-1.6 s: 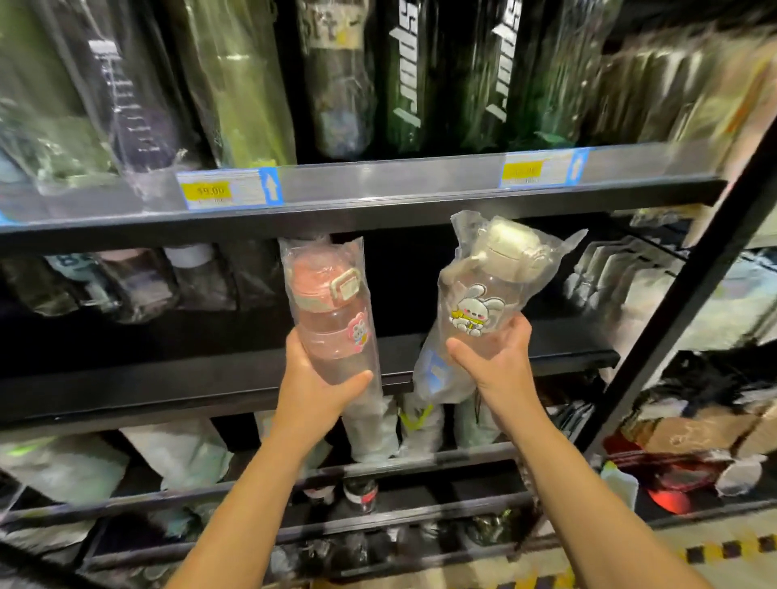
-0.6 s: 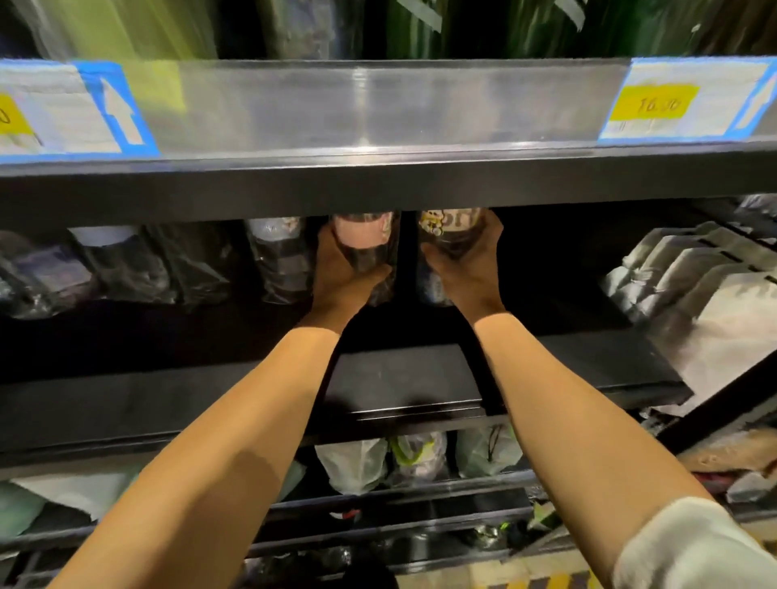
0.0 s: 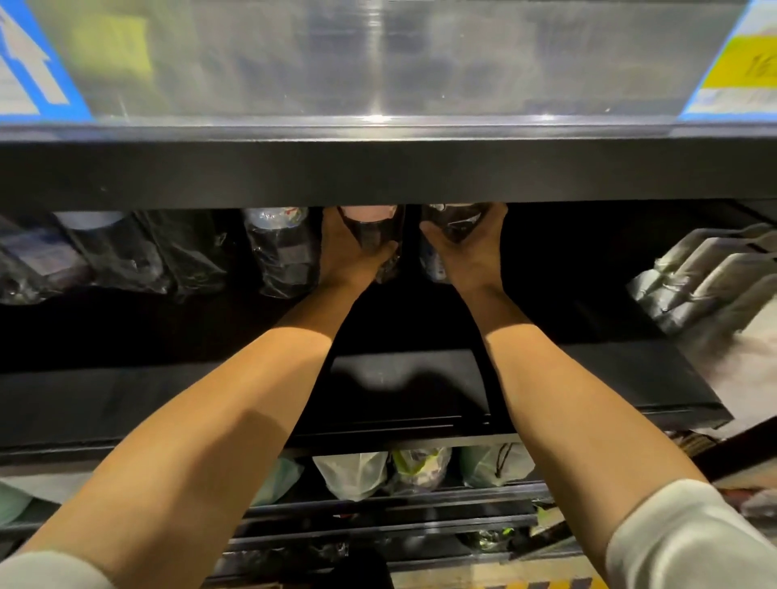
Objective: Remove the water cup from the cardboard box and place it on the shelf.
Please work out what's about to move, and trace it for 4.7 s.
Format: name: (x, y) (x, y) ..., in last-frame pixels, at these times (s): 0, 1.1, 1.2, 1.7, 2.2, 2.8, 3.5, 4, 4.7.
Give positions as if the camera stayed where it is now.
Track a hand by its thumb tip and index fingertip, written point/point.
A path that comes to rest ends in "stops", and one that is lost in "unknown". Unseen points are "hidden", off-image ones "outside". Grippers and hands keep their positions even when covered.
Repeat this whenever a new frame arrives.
left hand: (391, 243)/(335, 197) (240, 469)/(201, 426) (189, 523)/(153, 476) outside outside outside outside outside outside
right hand: (424, 224)/(478, 199) (396, 416)/(451, 348) (356, 465)/(413, 385) outside outside outside outside outside outside

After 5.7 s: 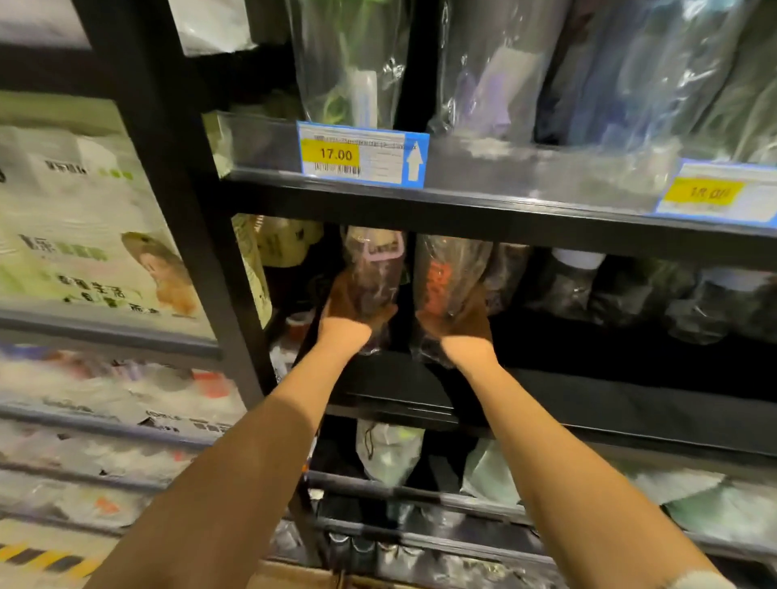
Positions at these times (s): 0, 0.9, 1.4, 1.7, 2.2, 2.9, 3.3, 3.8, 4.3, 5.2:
clear bottle with orange button and lettering: (444, 289) (437, 279) (477, 280) stops
bunny bottle with beige lid and handle: outside outside outside outside outside outside outside outside outside (483, 432)
bunny bottle with red handle and label: outside outside outside outside outside outside outside outside outside (672, 510)
left hand: (397, 304)/(363, 275) (395, 302)/(339, 264) (400, 429)/(364, 397) (413, 581)/(383, 540) outside outside outside outside outside (547, 519)/(487, 419)
right hand: (439, 322)/(449, 314) (416, 310)/(472, 274) (481, 421)/(498, 366) (486, 582)/(490, 514) outside outside outside outside outside (624, 575)/(677, 487)

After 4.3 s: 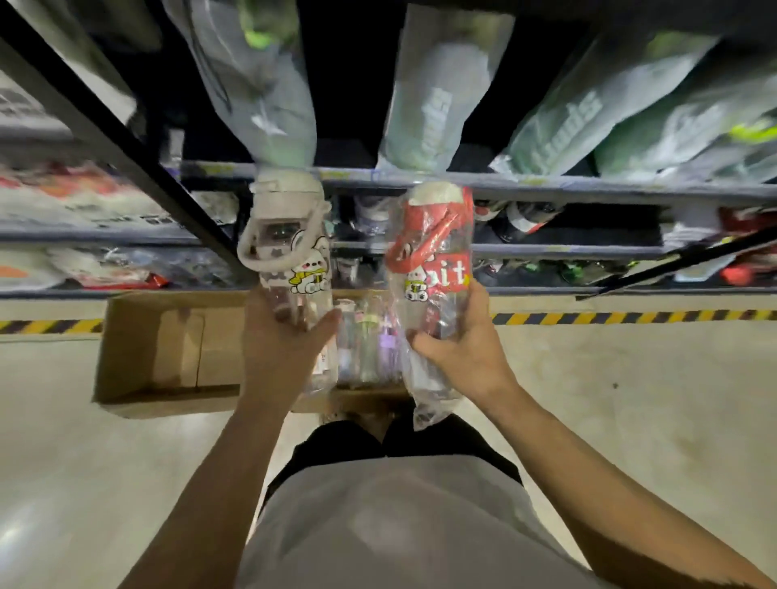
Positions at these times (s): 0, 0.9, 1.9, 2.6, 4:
bunny bottle with beige lid and handle: (295, 279) hidden outside outside hidden
bunny bottle with red handle and label: (435, 291) outside outside outside hidden
right hand: (412, 338)/(443, 283) outside outside outside (385, 342)/(402, 311)

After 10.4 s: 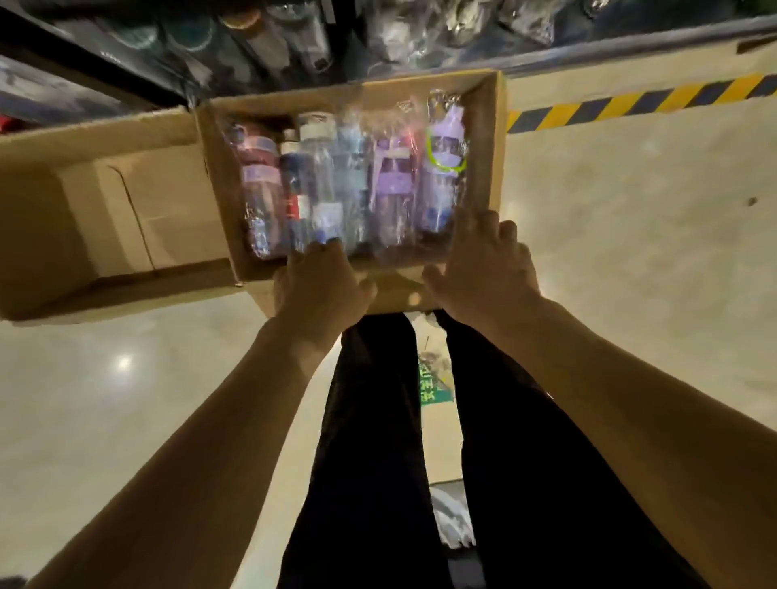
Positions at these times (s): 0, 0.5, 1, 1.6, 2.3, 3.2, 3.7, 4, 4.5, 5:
clear bottle with white lid and dark lettering: (322, 180) (322, 180) (329, 176) (350, 165) hidden hidden hidden hidden hidden hidden
left hand: (370, 277)/(338, 248) (360, 213)/(303, 192) (356, 204)/(307, 192) (379, 216)/(350, 183) unknown
right hand: (422, 259)/(460, 215) (413, 199)/(460, 186) (404, 178)/(437, 189) (418, 192)/(446, 181) unknown

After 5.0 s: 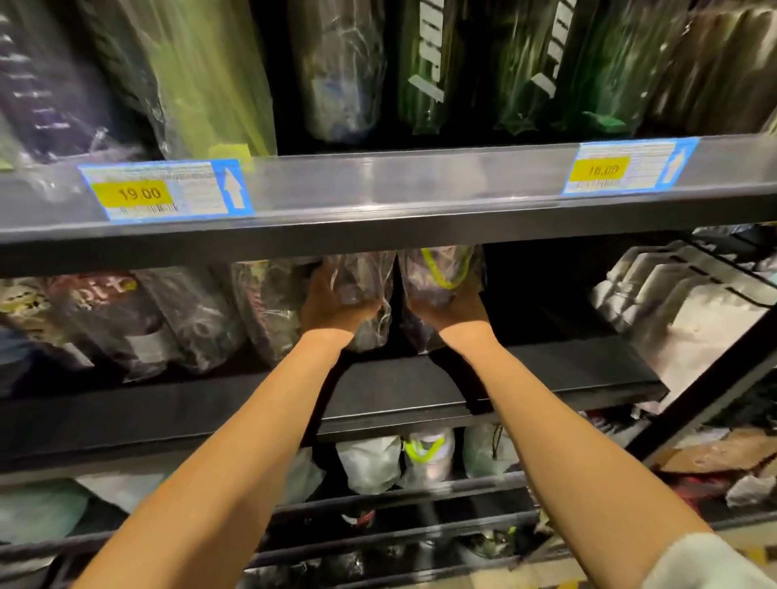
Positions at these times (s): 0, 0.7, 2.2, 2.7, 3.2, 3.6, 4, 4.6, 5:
clear bottle with white lid and dark lettering: (358, 291) (354, 296) hidden hidden hidden hidden hidden (331, 289) (331, 289)
lavender bottle with lime-green loop: (438, 285) (437, 291) hidden hidden hidden hidden hidden (453, 267) (453, 267)
left hand: (382, 297)/(340, 262) (372, 300)/(318, 261) outside outside outside outside outside outside outside
right hand: (410, 300)/(433, 283) (399, 301)/(452, 267) outside outside outside outside outside outside outside

